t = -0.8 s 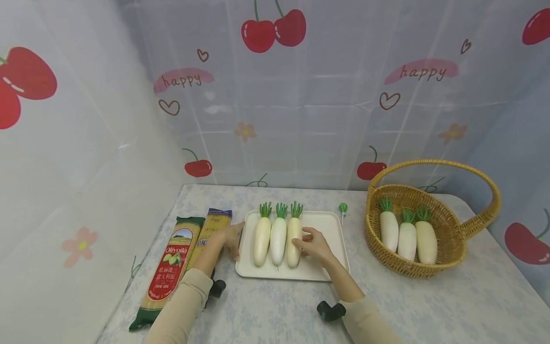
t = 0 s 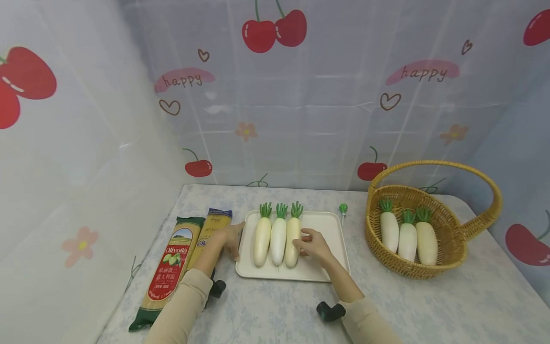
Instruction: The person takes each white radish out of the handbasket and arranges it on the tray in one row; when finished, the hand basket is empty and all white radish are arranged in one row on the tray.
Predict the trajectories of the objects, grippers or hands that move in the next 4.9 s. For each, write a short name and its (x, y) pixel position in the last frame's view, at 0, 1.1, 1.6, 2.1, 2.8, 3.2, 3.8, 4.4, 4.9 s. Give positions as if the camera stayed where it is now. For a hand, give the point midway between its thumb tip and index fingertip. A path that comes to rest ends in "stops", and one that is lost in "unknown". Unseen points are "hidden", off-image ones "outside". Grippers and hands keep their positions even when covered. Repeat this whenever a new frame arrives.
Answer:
right hand: (300, 236) (300, 237) (301, 236) (302, 236) (302, 236) (301, 238) (302, 238) (316, 231) (359, 219)

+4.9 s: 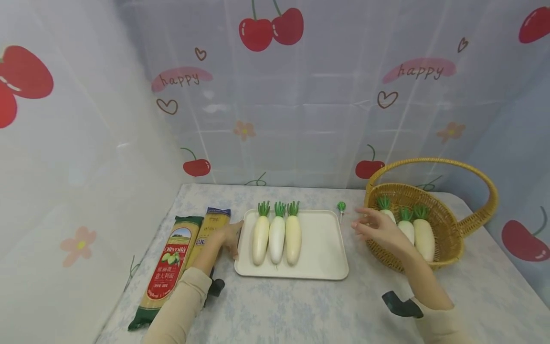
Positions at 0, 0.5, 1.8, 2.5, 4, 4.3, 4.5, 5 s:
cream-white radish with green top: (425, 238) (425, 238) (425, 238) (424, 239) (427, 233) (424, 221) (423, 217) (422, 214)
right hand: (356, 217) (410, 209) (424, 222) (428, 228) (425, 221) (425, 206) (425, 202) (428, 199)

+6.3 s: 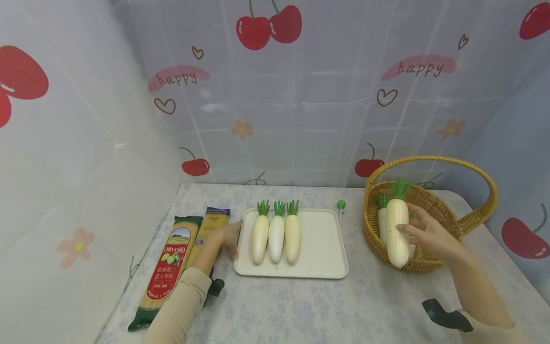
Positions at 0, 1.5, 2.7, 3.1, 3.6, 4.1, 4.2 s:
cream-white radish with green top: (397, 230) (345, 236) (317, 234) (314, 236) (310, 237) stops
right hand: (404, 213) (349, 220) (321, 223) (317, 226) (313, 227) stops

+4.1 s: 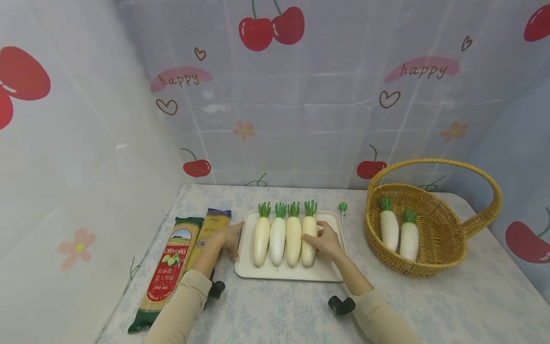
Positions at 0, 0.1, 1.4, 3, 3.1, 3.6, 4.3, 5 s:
right hand: (313, 229) (313, 229) (343, 225) (402, 215) (402, 216) (409, 216) (409, 231) (408, 227)

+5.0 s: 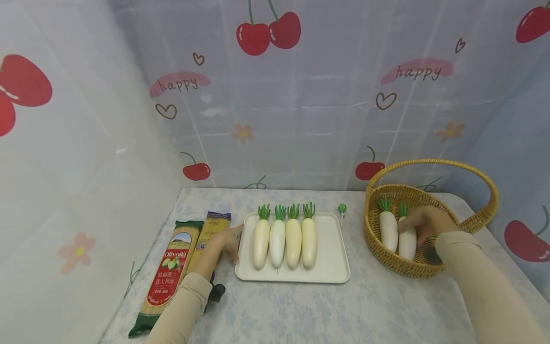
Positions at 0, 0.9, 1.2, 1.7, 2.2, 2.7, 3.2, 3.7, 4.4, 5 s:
white radish with green top: (407, 237) (403, 214) (406, 215) (405, 225) (397, 233) (389, 238) (373, 239) (350, 243) (334, 241) (324, 240)
right hand: (407, 227) (404, 200) (410, 199) (412, 208) (404, 216) (394, 219) (378, 222) (354, 224) (339, 225) (330, 227)

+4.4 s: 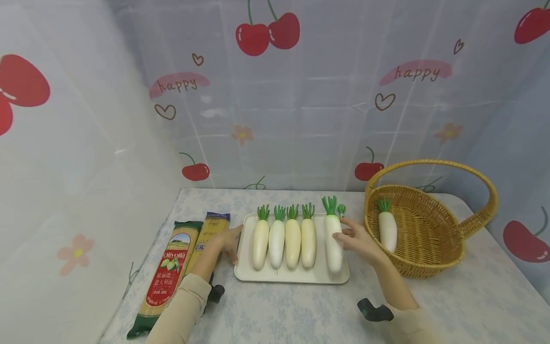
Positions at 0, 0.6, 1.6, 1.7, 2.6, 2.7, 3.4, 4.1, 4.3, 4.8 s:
white radish with green top: (333, 242) (324, 240) (321, 241) (320, 242) (319, 242) (322, 242) stops
right hand: (338, 225) (329, 228) (325, 232) (324, 232) (323, 232) (326, 232) (348, 220) (390, 199) (393, 199) (393, 210)

